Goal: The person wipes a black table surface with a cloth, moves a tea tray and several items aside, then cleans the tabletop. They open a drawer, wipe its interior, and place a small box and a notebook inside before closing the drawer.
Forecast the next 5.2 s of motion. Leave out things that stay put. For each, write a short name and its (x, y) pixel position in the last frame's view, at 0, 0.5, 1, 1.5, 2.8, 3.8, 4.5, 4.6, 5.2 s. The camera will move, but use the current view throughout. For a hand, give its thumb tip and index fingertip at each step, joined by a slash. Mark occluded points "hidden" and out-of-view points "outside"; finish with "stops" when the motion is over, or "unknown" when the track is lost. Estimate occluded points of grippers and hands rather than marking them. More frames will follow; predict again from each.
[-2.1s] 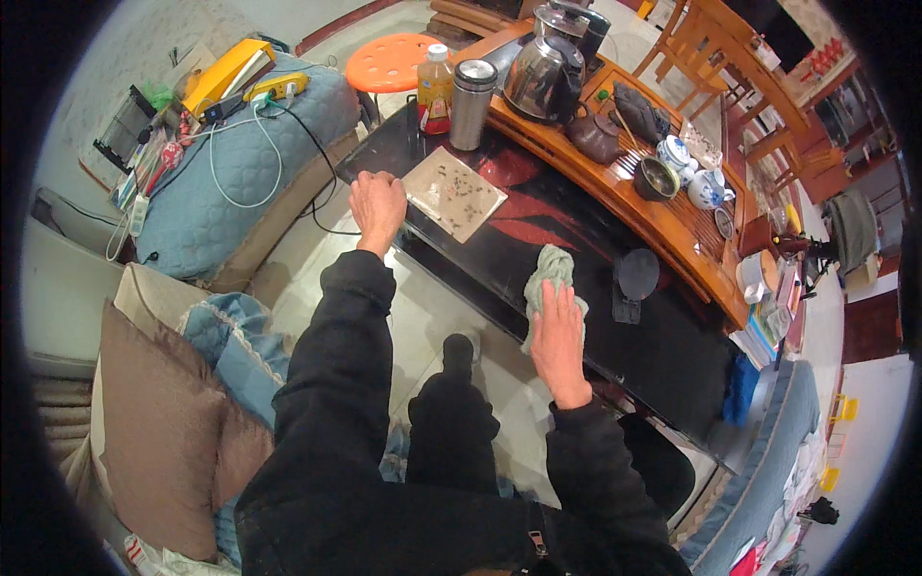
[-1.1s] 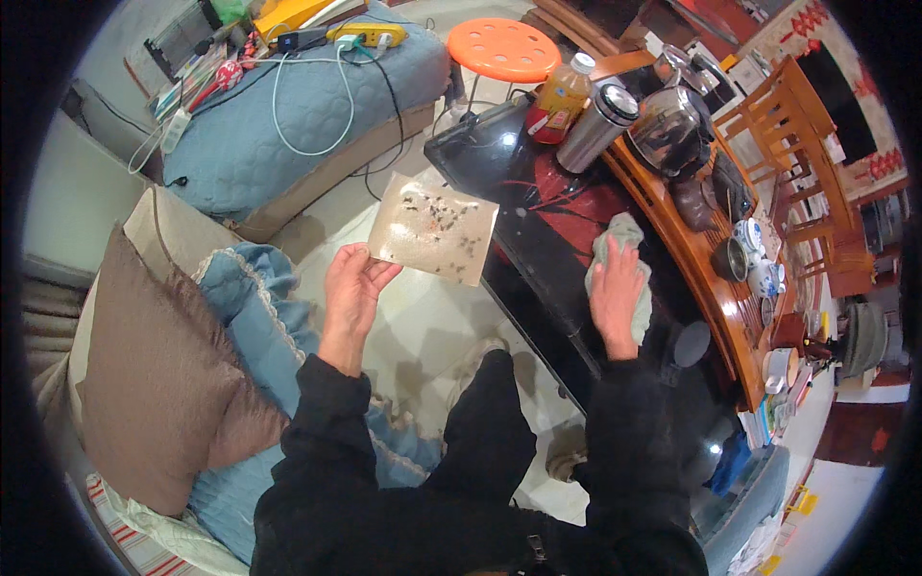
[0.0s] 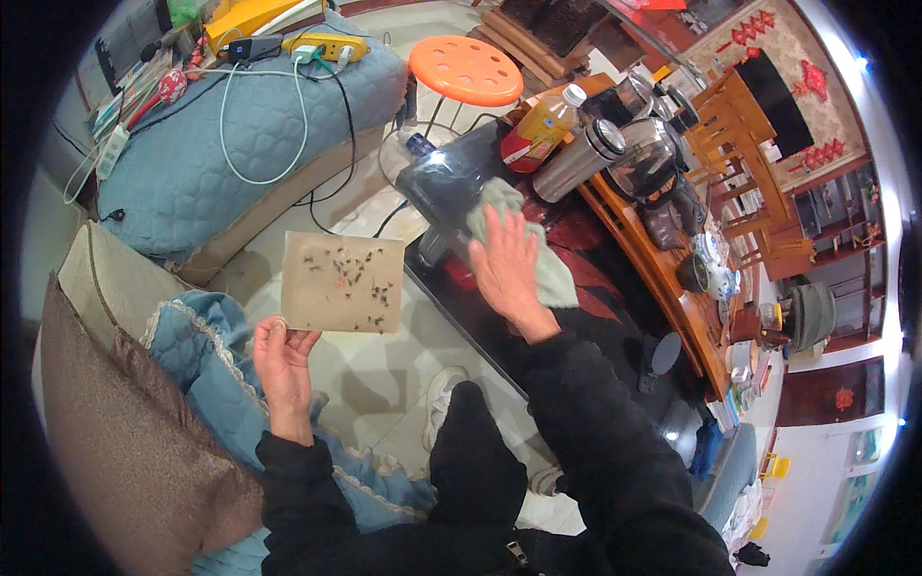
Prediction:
beige sticky fly paper: (343, 282) (337, 284) (339, 282) (350, 288) (339, 293) (343, 285) (56, 339) (60, 361) hidden
pale gray-green rag: (519, 242) (495, 250) (517, 264) (478, 173) (604, 268) (560, 318) (563, 308) (560, 310) (563, 278)
right hand: (474, 246)/(490, 208) (485, 284)/(464, 245) (483, 289)/(489, 245) (427, 159)/(441, 129) (596, 267)/(621, 251) (540, 350)/(562, 309) (539, 327)/(563, 287) (536, 330)/(560, 290) (531, 288)/(561, 254)

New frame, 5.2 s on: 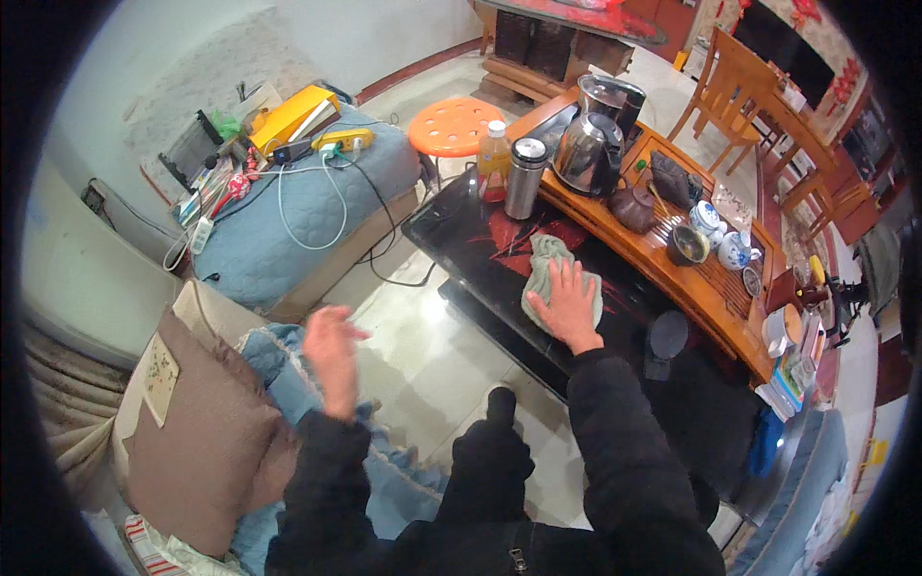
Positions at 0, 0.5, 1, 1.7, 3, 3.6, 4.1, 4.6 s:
pale gray-green rag: (559, 282) (555, 282) (565, 314) (562, 325) (499, 199) (513, 223) (560, 236) (546, 258)
stainless steel thermos: (524, 179) (522, 170) (593, 215) (623, 240) stops
plastic bottle of yellow drink: (494, 163) (494, 163) (494, 163) (494, 163) (363, 242) (431, 183) (490, 154) (491, 159)
left hand: (334, 315)/(341, 306) (539, 187)/(501, 175) (602, 235)/(577, 209) (536, 194)/(501, 181) (387, 264)/(353, 245) (450, 203)/(422, 186) (501, 173)/(475, 155) (494, 217)/(460, 193)
right hand: (529, 296)/(555, 261) (525, 300)/(549, 264) (530, 324)/(554, 289) (529, 351)/(547, 312) (457, 195)/(465, 175) (497, 240)/(498, 216) (535, 246)/(555, 220) (522, 283)/(528, 251)

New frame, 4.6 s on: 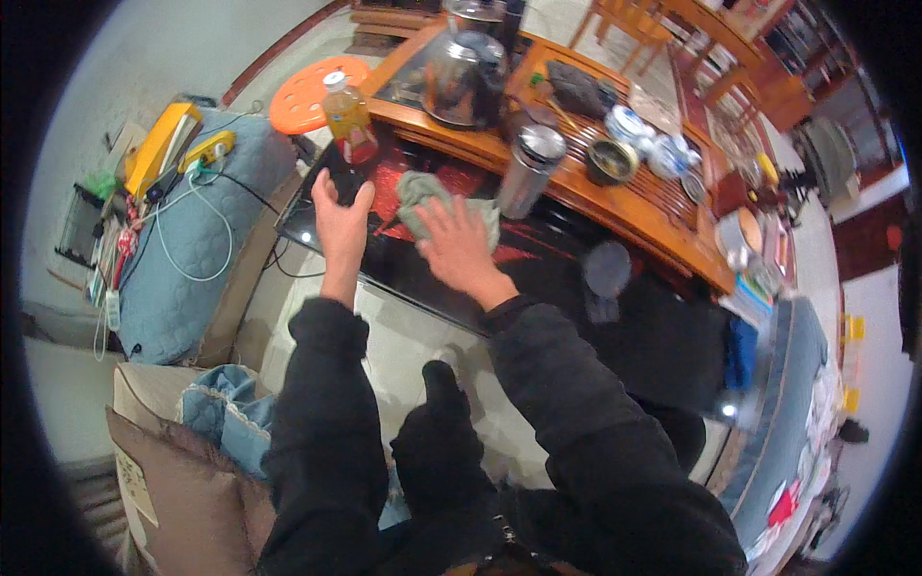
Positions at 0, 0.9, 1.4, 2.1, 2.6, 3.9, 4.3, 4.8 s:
pale gray-green rag: (444, 212) (680, 362) (671, 312) (585, 232) (637, 257) (676, 312) (527, 329) (707, 372)
black round-top phone stand: (606, 275) (595, 264) (496, 263) (452, 227) stops
left hand: (369, 185)/(326, 170) (568, 266)/(556, 257) (459, 254)/(457, 244) (415, 243)/(408, 230) (419, 247)/(415, 234) (432, 234)/(432, 222) (442, 270)/(447, 251) (460, 270)/(463, 251)
right hand: (423, 248)/(421, 210) (654, 381)/(674, 353) (647, 297)/(670, 277) (565, 232)/(562, 205) (634, 280)/(637, 244) (651, 314)/(669, 291) (513, 358)/(508, 332) (685, 380)/(701, 361)

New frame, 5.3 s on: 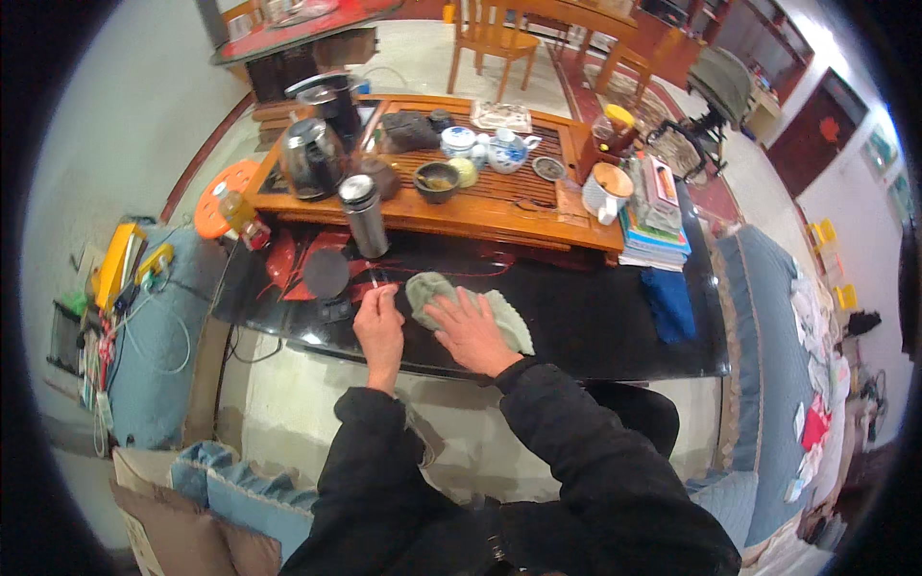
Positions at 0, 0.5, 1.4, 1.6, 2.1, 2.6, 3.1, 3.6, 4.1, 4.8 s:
pale gray-green rag: (464, 310) (616, 300) (554, 227) (513, 215) (556, 230) (606, 239) (493, 219) (523, 216) (526, 321) (562, 318)
thin metal-framed eyeglasses: (529, 204) (529, 204) (446, 253) (434, 251) (435, 260) (442, 255) (438, 257) (443, 263) (459, 276) (474, 287)
left hand: (386, 291)/(393, 289) (444, 278)/(444, 295) (442, 276)/(439, 274) (426, 282)/(425, 280) (426, 287)/(426, 285) (433, 284)/(431, 281) (429, 283)/(428, 279) (437, 289)/(437, 286) (444, 300)/(446, 293) (463, 307)/(468, 301)
right hand: (444, 336)/(436, 305) (594, 326)/(608, 297) (537, 240)/(541, 218) (487, 229)/(488, 207) (563, 256)/(553, 236) (598, 259)/(599, 242) (481, 228)/(477, 208) (522, 237)/(518, 218) (513, 344)/(515, 317) (575, 327)/(577, 307)

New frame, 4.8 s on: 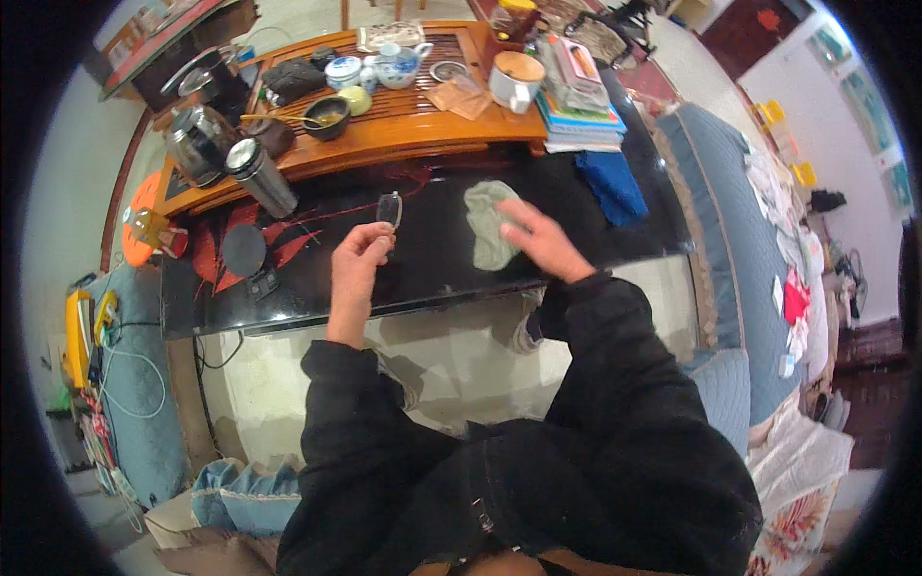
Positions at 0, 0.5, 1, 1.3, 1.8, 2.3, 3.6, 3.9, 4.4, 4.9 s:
thin metal-framed eyeglasses: (389, 213) (404, 271) (501, 337) (511, 337) (472, 356) (498, 373) (504, 392) hidden hidden hidden
red-fronted drawer: hidden (574, 278) (553, 275) (576, 284) (570, 296) (584, 324) (604, 347) stops
lime-green lens cloth: hidden hidden hidden hidden hidden (587, 316) (618, 358) (530, 414) (530, 409) (522, 421)
left hand: (385, 238)/(389, 229) (402, 295)/(407, 293) (493, 358)/(494, 349) (507, 356)/(509, 349) (468, 377)/(472, 374) (493, 390)/(500, 381) (505, 414)/(512, 393) (520, 428)/(525, 411) (530, 440)/(535, 422) (529, 438)/(532, 441)
right hand: (512, 228)/(510, 206) (663, 263)/(649, 263) (564, 262)/(556, 263) (570, 299)/(568, 303) (563, 316)/(563, 314) (574, 349)/(572, 347) (633, 349)/(619, 349) (531, 437)/(535, 422) (530, 399)/(533, 386) (522, 401)/(529, 386)

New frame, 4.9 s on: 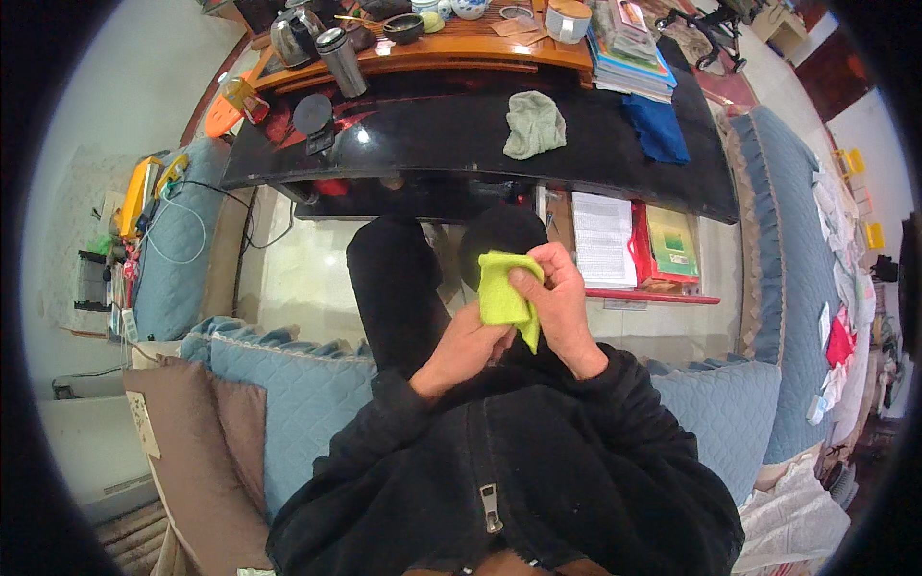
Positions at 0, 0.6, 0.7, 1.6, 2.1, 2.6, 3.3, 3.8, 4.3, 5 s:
thin metal-framed eyeglasses: hidden hidden hidden (427, 254) (462, 263) (465, 268) (449, 257) (451, 248) (482, 250) (496, 275)
lime-green lens cloth: (507, 292) (510, 265) (496, 269) (481, 285) (493, 295) (501, 290) (491, 295) (495, 289) (508, 265) (530, 281)
left hand: (509, 316)/(513, 325) (512, 319)/(516, 329) (506, 312)/(512, 320) (425, 255)/(450, 251) (459, 267)/(487, 271) (458, 269)/(496, 267) (443, 261)/(490, 250) (447, 260)/(493, 249) (502, 295)/(506, 291) (524, 319)/(525, 313)
right hand: (512, 273)/(524, 261) (517, 263)/(519, 252) (503, 276)/(513, 256) (496, 307)/(489, 284) (485, 301)/(489, 289) (490, 291)/(492, 279) (487, 296)/(488, 275) (494, 287)/(499, 263) (511, 278)/(512, 252) (537, 255)/(515, 270)

